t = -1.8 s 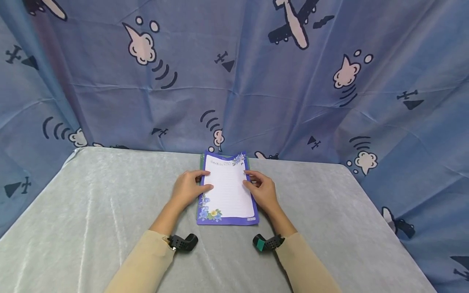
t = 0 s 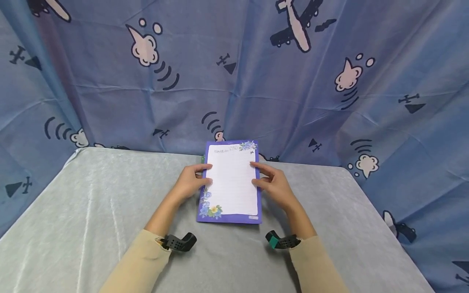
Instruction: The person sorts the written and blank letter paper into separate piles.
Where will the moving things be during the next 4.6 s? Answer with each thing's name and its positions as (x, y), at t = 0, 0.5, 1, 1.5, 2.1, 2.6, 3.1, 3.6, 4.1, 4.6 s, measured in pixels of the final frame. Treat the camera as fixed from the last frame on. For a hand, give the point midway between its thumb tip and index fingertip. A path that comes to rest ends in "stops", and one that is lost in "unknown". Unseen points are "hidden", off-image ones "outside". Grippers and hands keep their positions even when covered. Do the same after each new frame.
purple-bordered floral letter paper: (231, 181) (246, 174) (277, 161) (292, 164) (290, 169) (284, 182) (280, 190) (278, 192) (283, 193) (284, 191)
left hand: (219, 173) (231, 166) (260, 150) (269, 152) (274, 164) (268, 174) (265, 181) (265, 183) (270, 188) (271, 189)
right hand: (259, 172) (275, 167) (306, 153) (323, 151) (320, 158) (312, 166) (305, 175) (307, 181) (313, 184) (314, 184)

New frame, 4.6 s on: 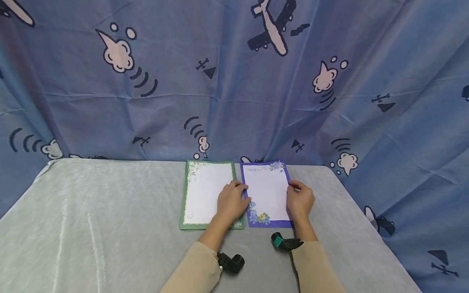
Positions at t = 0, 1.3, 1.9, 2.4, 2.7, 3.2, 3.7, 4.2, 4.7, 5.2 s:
left hand: (256, 192) (256, 186) (209, 183) (197, 183) (199, 187) stops
right hand: (298, 184) (298, 184) (297, 184) (296, 183) (297, 184) (291, 182) (257, 178) (239, 193) stops

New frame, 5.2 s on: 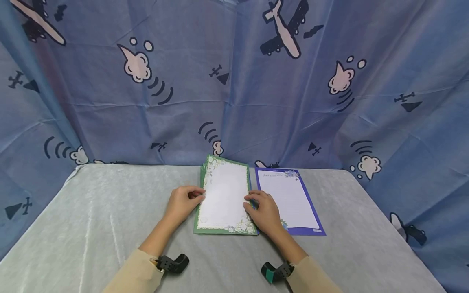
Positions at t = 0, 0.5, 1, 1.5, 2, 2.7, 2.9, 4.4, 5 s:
green-bordered floral letter paper: (226, 196) (224, 197) (227, 196) (227, 194) (227, 195) (227, 189) (228, 185) (189, 156) (178, 166)
left hand: (213, 194) (212, 194) (213, 195) (213, 194) (213, 192) (212, 185) (211, 180) (164, 149) (154, 149)
right hand: (252, 201) (252, 201) (253, 200) (256, 196) (257, 193) (262, 185) (264, 180) (234, 148) (224, 152)

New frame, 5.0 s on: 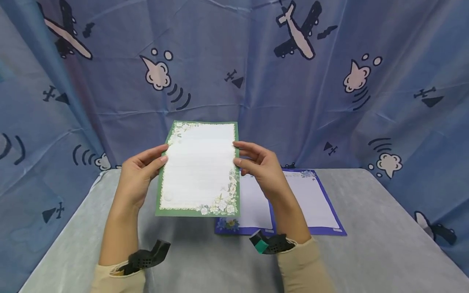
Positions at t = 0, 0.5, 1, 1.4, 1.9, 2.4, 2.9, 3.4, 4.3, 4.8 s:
green-bordered floral letter paper: (201, 167) (191, 169) (186, 173) (187, 176) (187, 183) (187, 191) (189, 194) (187, 197) stops
left hand: (177, 151) (170, 157) (167, 161) (168, 164) (170, 172) (172, 177) (174, 180) (174, 186) (177, 192) (193, 182)
right hand: (243, 153) (233, 157) (227, 164) (225, 169) (223, 175) (220, 181) (222, 186) (220, 190) stops

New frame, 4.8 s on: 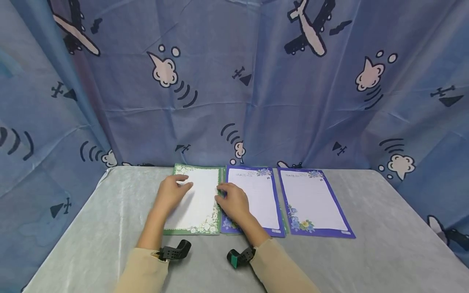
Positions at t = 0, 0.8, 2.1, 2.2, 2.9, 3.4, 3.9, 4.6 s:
left hand: (198, 180) (235, 198) (237, 199) (237, 199) (236, 198) (236, 198) (236, 199) (236, 191)
right hand: (224, 191) (235, 181) (283, 191) stops

